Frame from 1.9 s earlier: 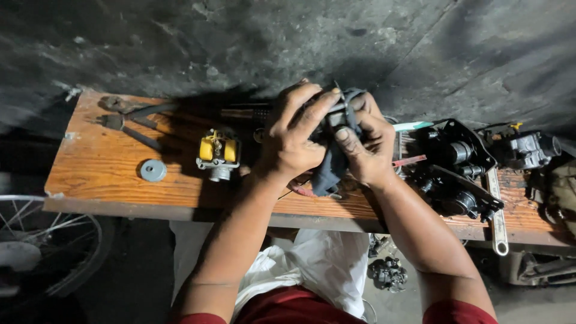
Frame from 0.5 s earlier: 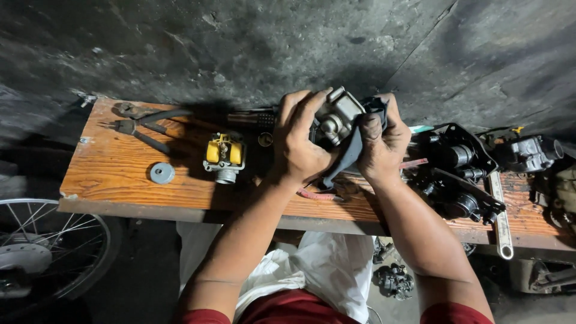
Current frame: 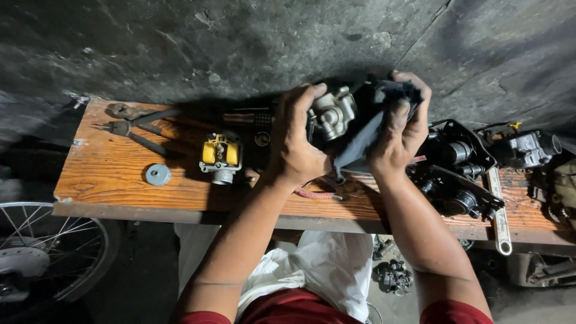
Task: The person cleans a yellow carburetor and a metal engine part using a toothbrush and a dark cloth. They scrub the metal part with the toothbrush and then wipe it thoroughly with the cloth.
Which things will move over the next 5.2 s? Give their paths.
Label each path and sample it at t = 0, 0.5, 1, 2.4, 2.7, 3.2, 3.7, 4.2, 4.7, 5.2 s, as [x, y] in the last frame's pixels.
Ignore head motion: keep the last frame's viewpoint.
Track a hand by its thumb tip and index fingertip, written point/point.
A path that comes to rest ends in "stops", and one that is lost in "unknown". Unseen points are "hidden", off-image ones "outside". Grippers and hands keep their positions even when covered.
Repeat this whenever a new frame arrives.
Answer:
silver metal carburetor float bowl: [331, 114] [330, 127] [330, 116] [314, 132] [315, 132] [318, 137] [305, 140] [303, 139] [307, 139] [308, 131]
dark cloth: [371, 126] [353, 147] [344, 143] [331, 151] [329, 153] [327, 159] [322, 162] [322, 163] [325, 160] [324, 154]
left hand: [350, 122]/[324, 82] [348, 150]/[322, 88] [329, 113]/[332, 87] [306, 99]/[325, 100] [308, 99]/[328, 98] [316, 103]/[327, 91] [306, 104]/[324, 103] [304, 102]/[324, 103] [306, 100]/[318, 98] [300, 95]/[310, 86]
right hand: [411, 104]/[399, 81] [351, 137]/[346, 90] [340, 124]/[341, 109] [350, 150]/[341, 127] [332, 139]/[338, 122] [329, 144]/[322, 117] [320, 148]/[318, 129] [323, 138]/[318, 119] [323, 140]/[330, 128] [323, 134]/[337, 130]

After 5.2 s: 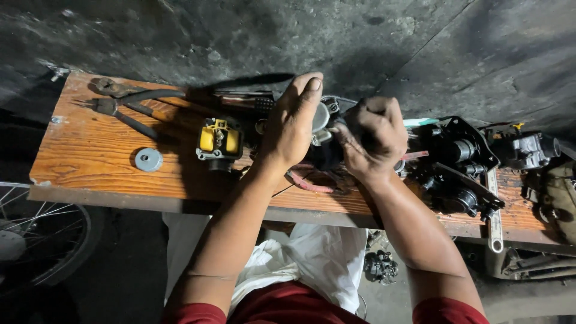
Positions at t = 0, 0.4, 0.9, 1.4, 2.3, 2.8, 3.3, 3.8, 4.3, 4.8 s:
silver metal carburetor float bowl: [320, 120] [316, 112] [318, 106] [322, 109] [312, 103] [305, 99] [308, 98] [308, 102] [314, 100] [332, 99]
dark cloth: [336, 146] [326, 148] [333, 145] [337, 143] [355, 137] [321, 145] [322, 148] [328, 144] [325, 156] [342, 140]
left hand: [316, 80]/[323, 71] [307, 78]/[307, 63] [306, 79]/[302, 57] [301, 80]/[312, 62] [272, 71]/[311, 58] [278, 73]/[288, 55] [267, 83]/[295, 61] [262, 84]/[299, 64] [275, 81]/[294, 54] [312, 95]/[333, 60]
right hand: [337, 125]/[351, 120] [332, 132]/[329, 124] [338, 138]/[334, 120] [346, 128]/[340, 110] [373, 114]/[387, 105] [325, 130]/[323, 113] [327, 139]/[320, 132] [338, 120]/[335, 118] [340, 152]/[331, 142] [360, 116]/[357, 106]

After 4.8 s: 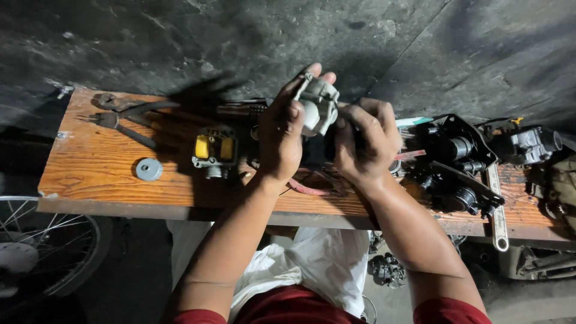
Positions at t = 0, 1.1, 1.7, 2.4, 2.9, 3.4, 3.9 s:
silver metal carburetor float bowl: [315, 104] [314, 133] [324, 128] [340, 132] [323, 119] [321, 123] [317, 117]
dark cloth: [328, 144] [329, 151] [341, 145] [346, 155] [338, 149] [340, 146] [329, 143]
left hand: [293, 102]/[315, 67] [312, 108]/[327, 100] [337, 143]/[338, 105] [345, 144]/[351, 106] [329, 131]/[332, 95] [295, 115]/[328, 88] [304, 117]/[320, 89]
right hand: [344, 120]/[342, 110] [340, 142]/[323, 116] [339, 124]/[341, 118] [348, 112]/[342, 111] [335, 118]/[337, 112] [343, 113]/[350, 111] [334, 128]/[328, 123]

